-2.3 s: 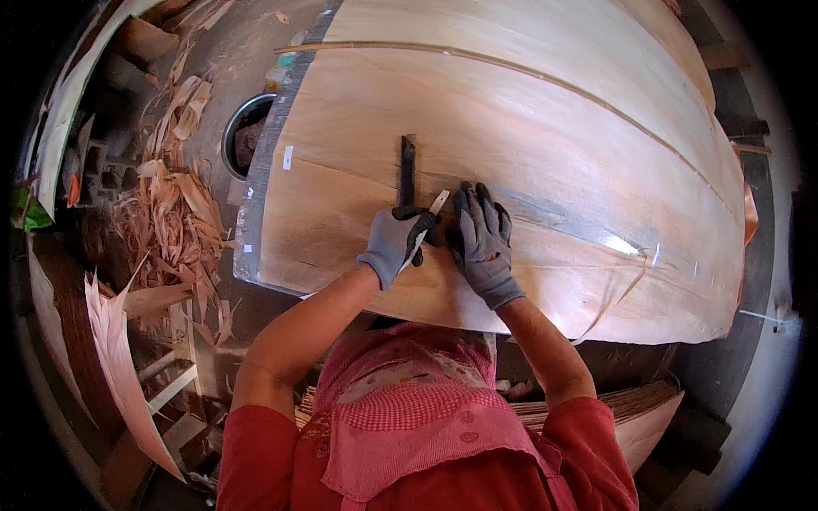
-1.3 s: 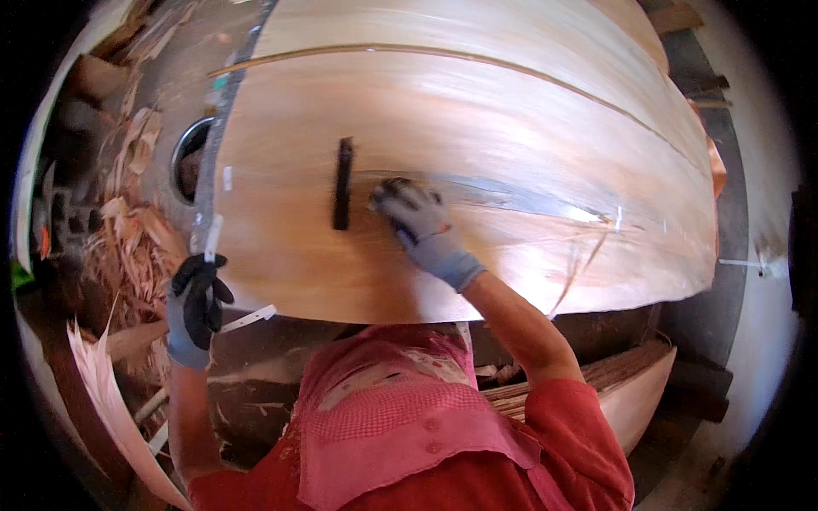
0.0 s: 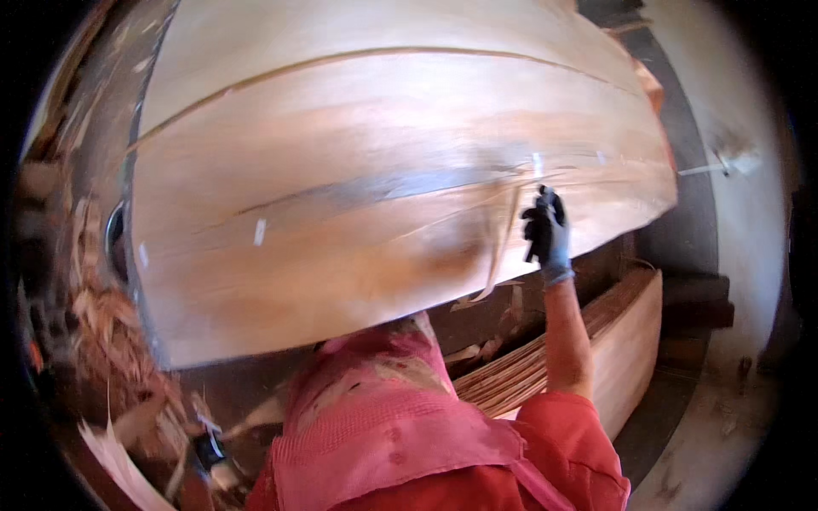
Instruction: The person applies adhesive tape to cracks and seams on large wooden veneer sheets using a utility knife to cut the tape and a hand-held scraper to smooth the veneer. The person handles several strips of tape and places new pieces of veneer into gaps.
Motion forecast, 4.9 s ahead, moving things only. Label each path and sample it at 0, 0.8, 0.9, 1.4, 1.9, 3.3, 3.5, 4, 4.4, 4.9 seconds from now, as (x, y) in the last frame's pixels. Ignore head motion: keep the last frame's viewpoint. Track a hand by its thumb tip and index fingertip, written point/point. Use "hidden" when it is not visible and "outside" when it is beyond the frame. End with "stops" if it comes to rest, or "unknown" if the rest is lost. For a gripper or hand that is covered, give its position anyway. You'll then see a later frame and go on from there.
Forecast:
black utility knife: (534, 233) (264, 361) (260, 366) (271, 361) (265, 358) (297, 376) (271, 382) (285, 377) (285, 384) (366, 283)
long white tape strip: (211, 438) (238, 368) (236, 371) (204, 380) (215, 373) (196, 406) (205, 388) (181, 360) (189, 367) hidden
left hand: (207, 418)/(212, 413) (235, 391)/(238, 377) (238, 392)/(241, 385) (208, 396)/(212, 398) (216, 394)/(221, 393) (183, 396)/(186, 391) (193, 384)/(195, 378) (175, 358)/(185, 360) (172, 356)/(166, 357) (196, 349)/(184, 329)
right hand: (543, 201)/(540, 187) (274, 366)/(251, 339) (268, 369)/(250, 351) (272, 353)/(264, 344) (264, 351)/(255, 337) (291, 373)/(284, 369) (270, 383)/(260, 379) (285, 378)/(272, 370) (286, 381)/(268, 374) (363, 287)/(350, 271)

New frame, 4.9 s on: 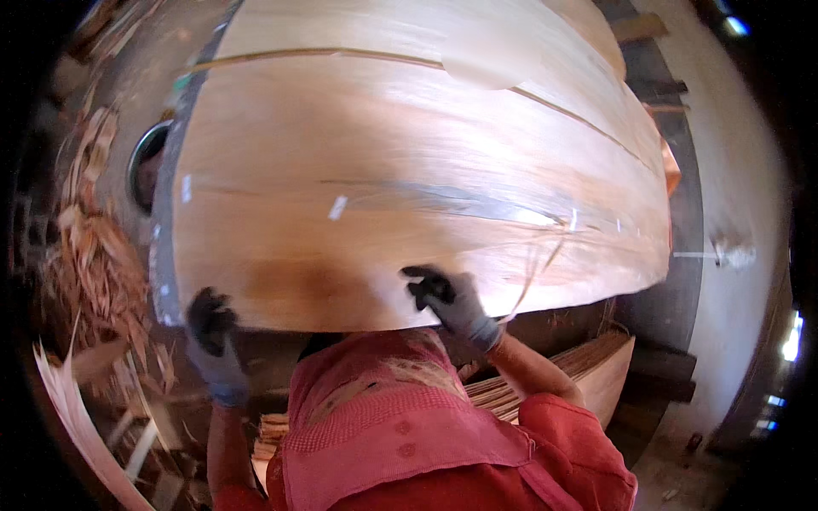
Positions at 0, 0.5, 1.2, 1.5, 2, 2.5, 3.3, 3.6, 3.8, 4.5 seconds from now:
black utility knife: (423, 289) (570, 253) (571, 245) (449, 254) (250, 200) (273, 198) hidden hidden hidden hidden
thin veneer sliver: (538, 271) (538, 271) (452, 356) hidden hidden hidden hidden hidden hidden hidden
left hand: (218, 318)/(208, 293) (545, 291)/(536, 252) (433, 357)/(433, 339) (262, 400)/(233, 391) (293, 436)/(290, 432) (237, 402)/(230, 397) (99, 372)/(92, 371) (72, 407)/(66, 414) (73, 412)/(63, 414) unknown
right hand: (416, 291)/(407, 273) (567, 246)/(570, 236) (572, 238)/(573, 225) (433, 242)/(430, 210) (250, 204)/(229, 185) (273, 196)/(249, 175) (168, 230)/(173, 206) (161, 329)/(161, 308) (155, 351)/(156, 335) (176, 374)/(175, 362)

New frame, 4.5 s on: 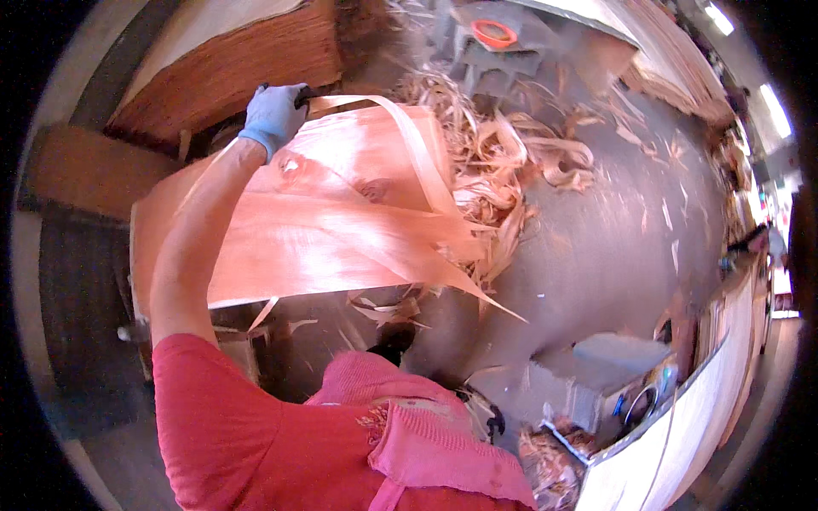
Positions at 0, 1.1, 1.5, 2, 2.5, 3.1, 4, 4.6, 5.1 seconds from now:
black utility knife: hidden (433, 236) (464, 269) (492, 309) (502, 276) (573, 494) outside outside hidden
long pinkish veneer strip: (345, 101) (361, 113) (345, 101) (412, 103) (522, 152) (590, 399) (607, 475) (581, 468) (618, 477)
left hand: (304, 104)/(306, 94) (343, 121)/(350, 105) (303, 117)/(307, 103) (374, 115)/(393, 108) (510, 161)/(542, 165) (649, 333)/(656, 341) (619, 482)/(620, 484) (619, 453)/(626, 450) (615, 471)/(631, 469)
right hand: (491, 423)/(492, 412) (433, 238)/(437, 216) (459, 256)/(462, 247) (496, 295)/(497, 281) (516, 263)/(514, 242) (580, 492)/(592, 484) outside outside outside

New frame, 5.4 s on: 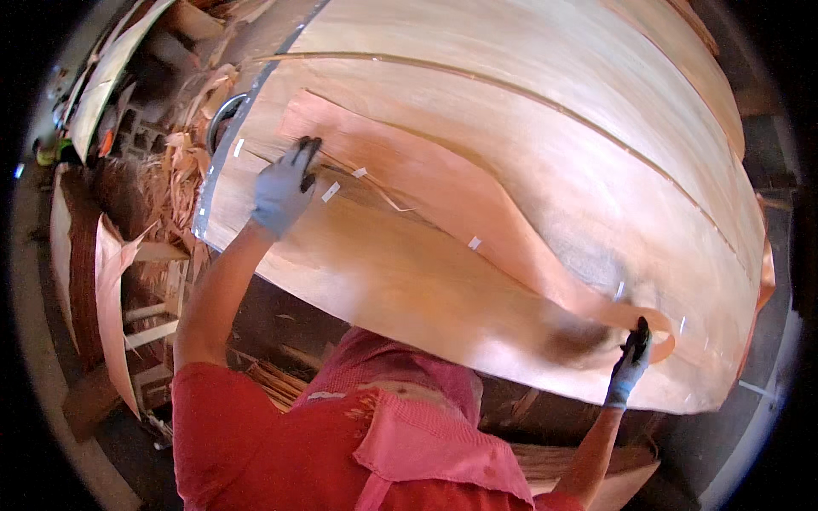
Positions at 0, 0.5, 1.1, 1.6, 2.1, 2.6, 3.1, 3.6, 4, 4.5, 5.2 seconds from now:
long pinkish veneer strip: (454, 194) (536, 202) (554, 136) (575, 164) (498, 237) (484, 210) (478, 209) (471, 199) (474, 206) (480, 217) (461, 200)
left hand: (312, 178)/(313, 142) (306, 150)/(307, 141) (427, 183)/(422, 137) (454, 120)/(461, 107) (352, 220)/(355, 187) (356, 204)/(352, 170) (370, 212)/(354, 176) (381, 207)/(362, 179) (328, 199)/(310, 165) (302, 169)/(288, 141) (322, 166)/(297, 138)
right hand: (636, 336)/(645, 318) (711, 296)/(721, 274) (650, 326)/(654, 311) (669, 333)/(674, 318) (639, 337)/(640, 319) (639, 322)/(642, 301) (631, 320)/(634, 302) (635, 319)/(637, 303) (633, 321)/(636, 303) (632, 321)/(635, 301) (615, 295)/(623, 267)

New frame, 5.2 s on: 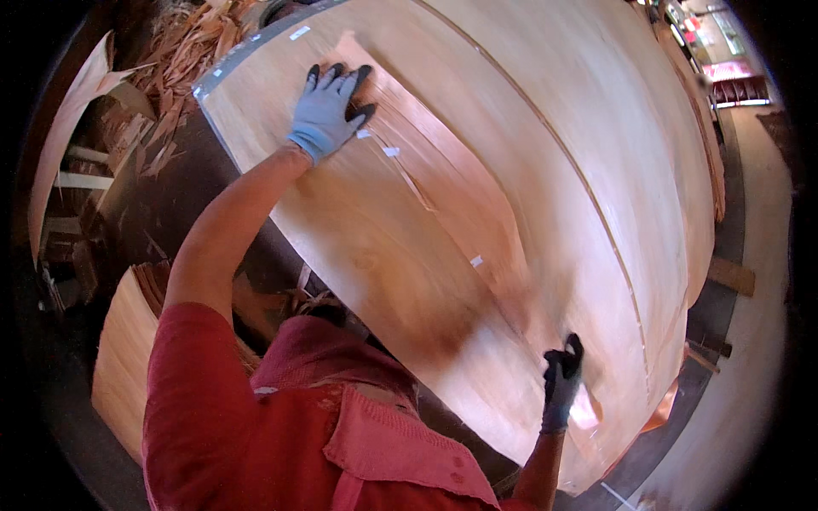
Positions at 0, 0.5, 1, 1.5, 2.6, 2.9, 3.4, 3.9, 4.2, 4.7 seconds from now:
black utility knife: (552, 377) (427, 131) (391, 108) (390, 119) (403, 89) (456, 134) (493, 181) (506, 228) (541, 297) (543, 329)
long pinkish veneer strip: (473, 211) (433, 188) (397, 155) (398, 164) (442, 184) (441, 186) (482, 222) (495, 267) (512, 296) (517, 297)
left hand: (368, 105)/(365, 65) (375, 106)/(371, 64) (364, 101)/(365, 61) (370, 99)/(367, 58) (387, 111)/(377, 71) (382, 114)/(376, 78) (485, 220)/(478, 187) (502, 281)/(506, 258) (505, 283)/(514, 256) (502, 290)/(510, 255)
right hand: (554, 355)/(569, 336) (430, 146)/(424, 128) (398, 124)/(401, 85) (400, 142)/(394, 105) (417, 96)/(390, 80) (466, 141)/(445, 122) (500, 188)/(483, 163) (519, 244)/(504, 217) (547, 309)/(537, 286) (549, 334)/(541, 312)

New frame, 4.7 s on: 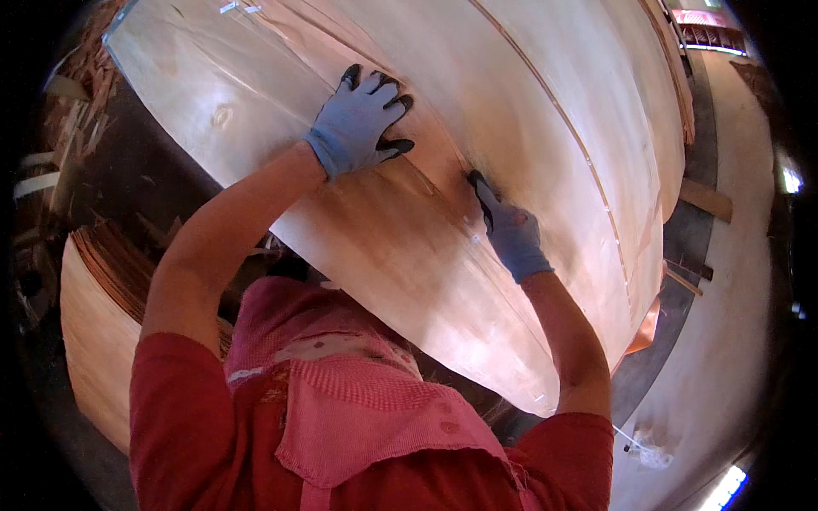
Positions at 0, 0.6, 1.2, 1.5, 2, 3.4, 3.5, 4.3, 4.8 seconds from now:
black utility knife: (482, 201) (488, 194) (490, 195) (494, 198) (491, 193) (487, 262) (497, 250) (461, 179) (420, 134)
long pinkish veneer strip: (428, 147) (432, 136) (433, 144) (437, 142) (438, 140) (430, 143) (424, 141) (380, 95) (333, 44)
curled veneer offcut: hidden hidden hidden hidden hidden (486, 213) (480, 216) (329, 198) (291, 176)
left hand: (407, 140)/(409, 96) (405, 137)/(410, 93) (411, 142)/(412, 97) (406, 142)/(413, 99) (411, 128)/(411, 97) (411, 128)/(407, 96) (404, 127)/(397, 91) (412, 127)/(406, 99) (394, 155)/(413, 123)
right hand: (491, 208)/(475, 179) (497, 202)/(480, 173) (481, 219)/(484, 173) (493, 216)/(488, 175) (496, 198)/(484, 172) (483, 271)/(497, 240) (495, 256)/(531, 226) (467, 156)/(455, 177) (445, 157)/(449, 141)

